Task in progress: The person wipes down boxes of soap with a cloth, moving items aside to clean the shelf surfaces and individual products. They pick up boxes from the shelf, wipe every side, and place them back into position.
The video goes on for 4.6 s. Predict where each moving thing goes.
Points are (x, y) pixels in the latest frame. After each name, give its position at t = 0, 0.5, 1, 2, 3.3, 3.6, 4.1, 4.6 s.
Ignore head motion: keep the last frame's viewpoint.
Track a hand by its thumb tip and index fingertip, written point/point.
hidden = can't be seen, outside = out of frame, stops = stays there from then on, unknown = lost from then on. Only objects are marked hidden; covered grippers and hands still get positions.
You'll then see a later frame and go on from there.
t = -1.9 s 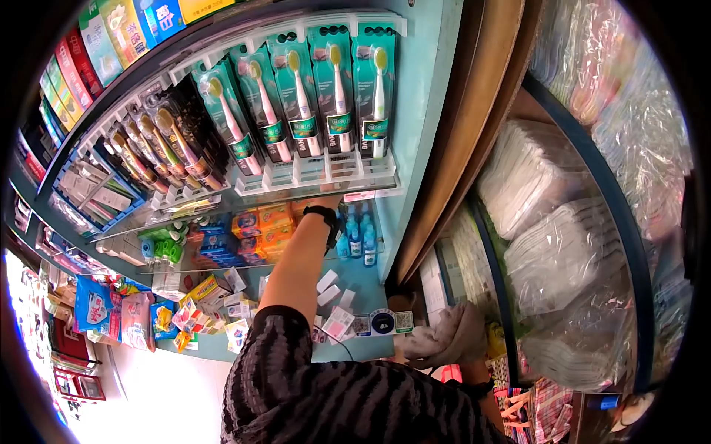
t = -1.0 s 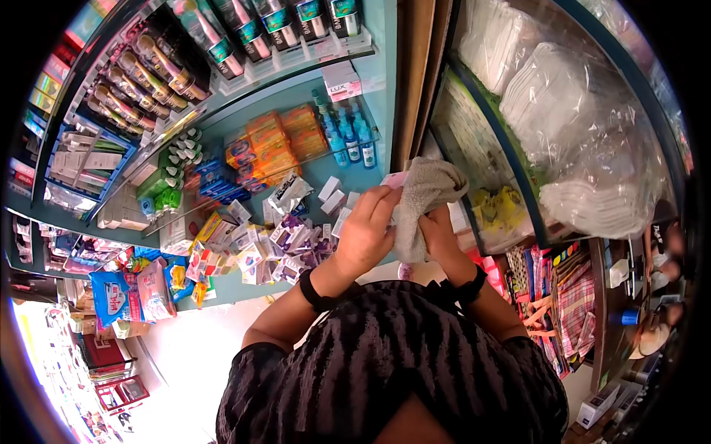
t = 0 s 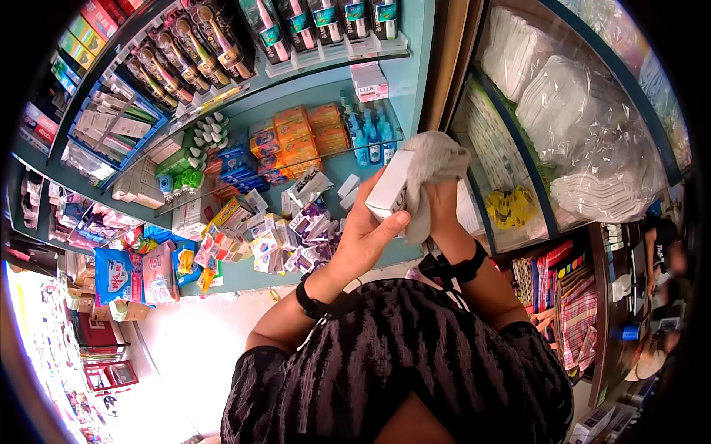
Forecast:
gray cloth: (431, 175) (428, 176) (423, 187) (419, 170) (434, 208) (428, 213) (428, 214) (425, 217)
pink Lux soap box: (391, 185) (394, 185) (380, 172) (375, 163) (341, 195) (345, 186) (348, 185) (361, 242)
left hand: (405, 214)/(389, 169) (379, 180)/(369, 157) (354, 164)/(346, 141) (376, 170)/(367, 155) (342, 207)/(327, 193) (348, 192)/(334, 183) (348, 191)/(340, 188) (400, 247)/(394, 221)
right hand: (415, 171)/(408, 158) (421, 165)/(405, 157) (414, 162)/(392, 144) (390, 167)/(382, 149) (448, 171)/(433, 171) (447, 177)/(434, 179) (446, 180)/(432, 186) (434, 198)/(419, 196)

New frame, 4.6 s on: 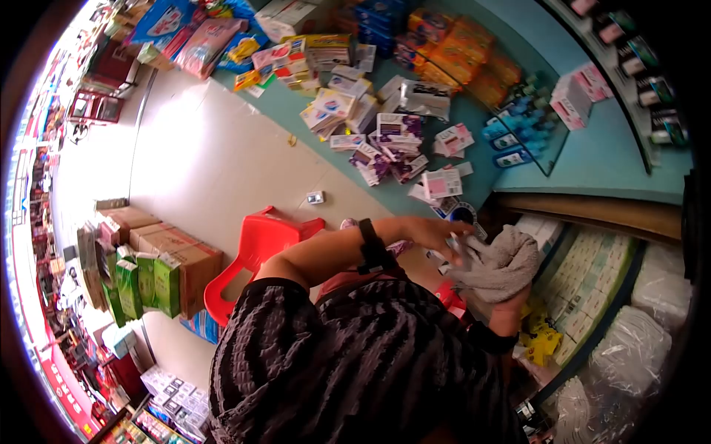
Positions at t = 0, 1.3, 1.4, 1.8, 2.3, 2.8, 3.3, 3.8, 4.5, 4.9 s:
gray cloth: (497, 264) (302, 212) (294, 211) (293, 216) (288, 213) (280, 215) (243, 210) (263, 216) (301, 173) (299, 151)
purple Lux soap box: (315, 198) (315, 198) (315, 198) (315, 198) (315, 198) (300, 194) (257, 188) (294, 191) (368, 159) (376, 153)
left hand: (457, 265)/(471, 229) (287, 222)/(283, 198) (284, 220)/(279, 203) (272, 216)/(276, 211) (283, 219)/(285, 216) (273, 220)/(278, 219) (237, 216)/(229, 208) (257, 205)/(264, 189) (290, 158)/(296, 145) (292, 138)/(300, 128)
right hand: (519, 261)/(511, 240) (307, 193)/(297, 199) (298, 197)/(290, 202) (302, 191)/(305, 191) (315, 201)/(314, 186) (297, 194)/(303, 191) (259, 181)/(256, 184) (304, 190)/(295, 181) (370, 167)/(374, 162) (376, 164)/(383, 161)

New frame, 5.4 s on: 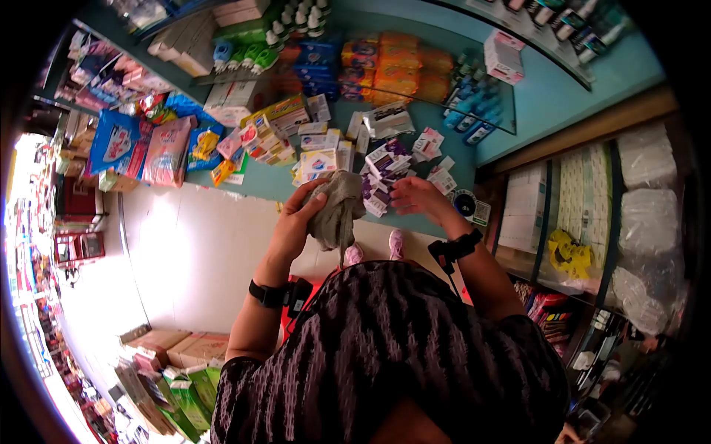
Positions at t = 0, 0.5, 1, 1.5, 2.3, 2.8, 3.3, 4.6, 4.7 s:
gray cloth: (336, 208) (505, 185) (547, 181) (542, 173) (547, 181) (550, 185) (549, 127) (547, 154) (541, 157)
left hand: (324, 196)/(329, 180) (502, 183)/(502, 145) (554, 169)/(547, 149) (525, 82)/(518, 72) (501, 37)/(495, 27) (506, 46)/(501, 36) (534, 153)/(540, 129) (552, 150)/(545, 123) (551, 148)/(544, 121)
right hand: (402, 185)/(396, 185) (529, 178)/(502, 163) (571, 182)/(551, 163) (575, 187)/(564, 163) unknown

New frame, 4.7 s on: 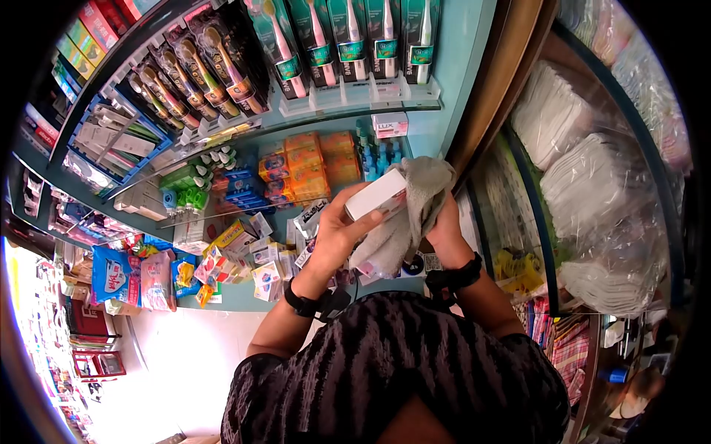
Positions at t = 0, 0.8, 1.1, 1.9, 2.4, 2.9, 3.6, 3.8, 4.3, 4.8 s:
gray cloth: (413, 209) (385, 169) (400, 185) (399, 225) (393, 241) (431, 239) (436, 242) (441, 242) (453, 251) (449, 244)
pink Lux soap box: (377, 196) (365, 200) (378, 201) (374, 197) (365, 206) (375, 252) (371, 258) stops
left hand: (380, 214)/(373, 189) (360, 196)/(361, 183) (367, 208)/(367, 194) (356, 198)/(356, 185) (363, 209)/(359, 196) (372, 251)/(367, 241) (370, 237)/(368, 226) (371, 180)/(367, 166) (388, 135)/(381, 113) (393, 144)/(382, 129)
right hand: (442, 175)/(420, 166) (387, 180)/(392, 156) (403, 175)/(396, 158) (416, 180)/(381, 182) (387, 199)/(379, 197) (446, 211)/(438, 206) (453, 218)/(443, 211) (462, 218)/(451, 210) (474, 233)/(464, 222) (469, 229)/(465, 214)

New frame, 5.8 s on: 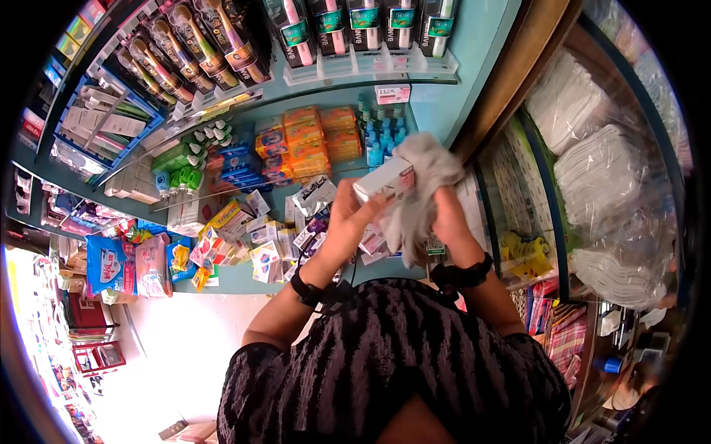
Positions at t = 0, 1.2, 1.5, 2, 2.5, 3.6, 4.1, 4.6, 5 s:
gray cloth: (420, 191) (411, 202) (408, 206) (403, 231) (404, 185) (455, 232) (455, 236) (459, 229) (471, 237)
pink Lux soap box: (384, 182) (400, 201) (390, 201) (400, 202) (379, 187) (359, 199) (357, 198) (361, 193) (361, 193)
left hand: (382, 197)/(375, 182) (376, 184)/(373, 167) (372, 185)/(358, 169) (399, 209)/(384, 179) (383, 190)/(391, 188) (358, 195)/(348, 189) (358, 201)/(351, 189) (385, 135)/(379, 125) (382, 88)/(377, 79)
right hand: (433, 179)/(418, 163) (435, 176)/(406, 171) (428, 173)/(394, 176) (420, 180)/(403, 179) (398, 198)/(409, 165) (477, 209)/(475, 199) (478, 217)/(474, 208) (484, 212)/(475, 204) (495, 221)/(488, 211)

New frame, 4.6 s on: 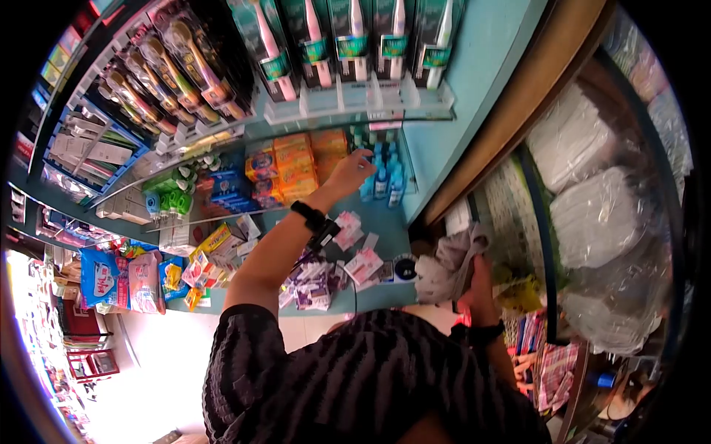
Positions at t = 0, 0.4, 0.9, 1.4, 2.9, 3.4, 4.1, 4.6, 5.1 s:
gray cloth: (449, 265) (461, 275) (459, 273) (461, 213) (398, 230) (393, 221) (406, 237) (399, 242) (391, 231)
pink Lux soap box: hidden hidden hidden (402, 185) (346, 224) (353, 224) (375, 237) (370, 220) (364, 208)
left hand: (375, 168)/(369, 156) (373, 114)/(368, 103) (371, 113)/(368, 103) (399, 200)/(392, 175) (318, 228)/(334, 213) (351, 248)/(347, 212) (345, 237)/(364, 219) (338, 218)/(366, 200) (366, 226)/(347, 189)
right hand: (475, 249)/(466, 239) (486, 259)/(479, 247) (480, 259)/(479, 247) (473, 221)/(468, 201) (421, 213)/(397, 198) (364, 263)/(389, 204) (420, 198)/(404, 189) (410, 214)/(384, 198) (376, 242)/(375, 220)

